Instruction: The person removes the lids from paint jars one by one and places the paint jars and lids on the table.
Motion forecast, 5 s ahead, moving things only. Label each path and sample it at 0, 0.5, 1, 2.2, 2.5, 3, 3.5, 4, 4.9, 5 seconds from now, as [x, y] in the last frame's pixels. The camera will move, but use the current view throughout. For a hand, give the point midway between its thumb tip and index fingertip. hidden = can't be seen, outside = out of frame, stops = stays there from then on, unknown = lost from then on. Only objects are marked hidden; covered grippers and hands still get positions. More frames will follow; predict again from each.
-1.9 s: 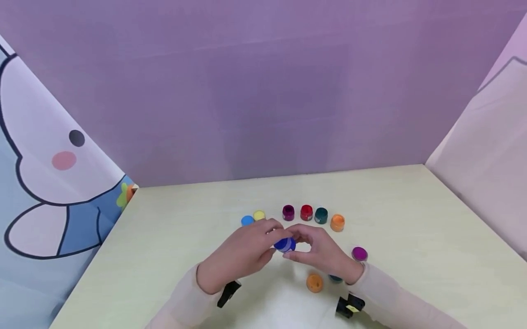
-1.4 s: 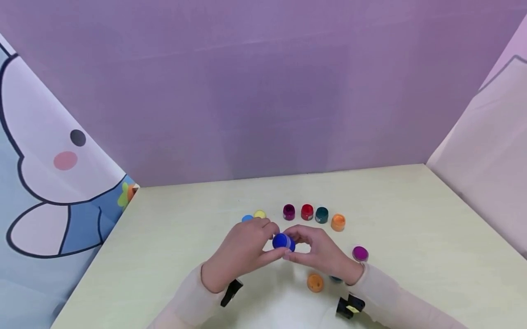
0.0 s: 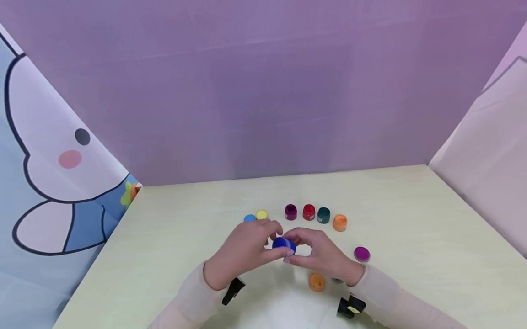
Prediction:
dark blue paint jar: [291, 247] [289, 249] [291, 247] [290, 248] [289, 248] [289, 250] [289, 248] [291, 234] stops
dark blue lid: [280, 244] [279, 247] [280, 244] [279, 245] [279, 246] [278, 247] [279, 241] [266, 236] [273, 275] [273, 275]
left hand: [284, 247] [279, 251] [279, 250] [280, 250] [282, 247] [279, 252] [280, 244] [267, 238] [269, 278] [269, 278]
right hand: [280, 251] [280, 251] [280, 252] [279, 254] [280, 252] [280, 253] [281, 251] [287, 237] stops

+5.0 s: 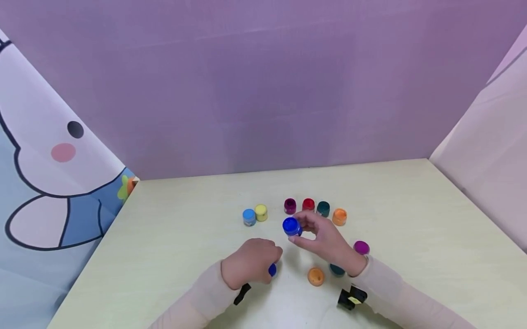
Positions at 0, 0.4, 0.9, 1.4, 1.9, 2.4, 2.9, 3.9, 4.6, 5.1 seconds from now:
dark blue paint jar: [292, 227] [292, 227] [287, 238] [287, 250] [287, 256] [275, 251] [230, 227] stops
light blue paint jar: [249, 219] [249, 219] [249, 219] [249, 219] [249, 219] [249, 219] [249, 219] [249, 219] [250, 220] [262, 232]
light blue lid: [249, 214] [249, 214] [249, 214] [249, 214] [249, 214] [249, 214] [249, 214] [249, 214] [250, 214] [259, 228]
left hand: [268, 274] [268, 268] [276, 236] [288, 254] [289, 260] [276, 253] [229, 231] [238, 222] [250, 218] [261, 230]
right hand: [288, 230] [287, 230] [283, 241] [282, 251] [282, 255] [286, 245] [289, 240] [288, 242] stops

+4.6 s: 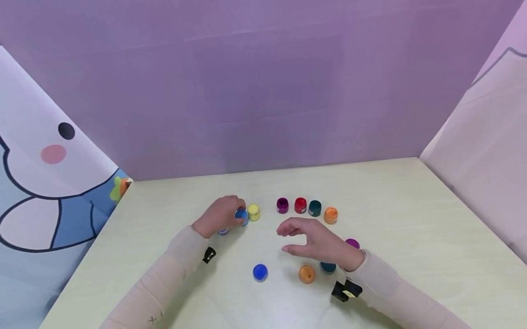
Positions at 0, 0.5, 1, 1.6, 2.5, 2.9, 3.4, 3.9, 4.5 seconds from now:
light blue paint jar: [242, 219] [253, 231] [273, 249] [277, 251] [280, 248] stops
light blue lid: [241, 214] [249, 227] [267, 245] [269, 248] [271, 245] [270, 243] [269, 243] [268, 247] [269, 241]
left hand: [242, 217] [253, 230] [272, 251] [275, 255] [278, 251] [275, 248] [275, 251] [272, 252] [272, 247]
right hand: [278, 242] [276, 242] [273, 246] [272, 254] [273, 252] [272, 251] stops

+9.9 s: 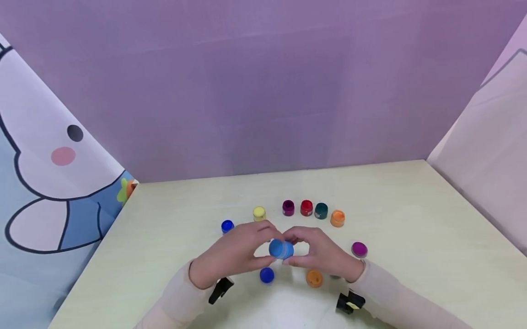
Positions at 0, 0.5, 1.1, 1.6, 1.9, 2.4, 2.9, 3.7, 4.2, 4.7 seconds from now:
light blue paint jar: [287, 250] [287, 248] [286, 251] [286, 249] [287, 251] [286, 250] [286, 247] [289, 236] [289, 233] [288, 238]
light blue lid: [276, 248] [276, 245] [275, 249] [276, 247] [275, 250] [277, 247] [272, 246] [250, 267] [248, 275] [248, 276]
left hand: [279, 253] [278, 248] [276, 253] [277, 250] [277, 256] [279, 251] [273, 250] [253, 270] [250, 280] [260, 256]
right hand: [278, 253] [278, 253] [277, 255] [277, 254] [278, 253] [278, 253] [279, 251] [285, 238] [286, 236] [283, 241]

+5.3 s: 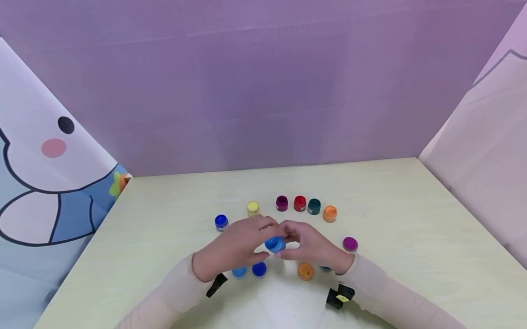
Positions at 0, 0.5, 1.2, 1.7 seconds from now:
light blue paint jar: [276, 244] [275, 250] [252, 221] [242, 215]
left hand: [275, 248] [274, 253] [252, 225] [240, 216]
right hand: [271, 245] [271, 249] [280, 237] [286, 229]

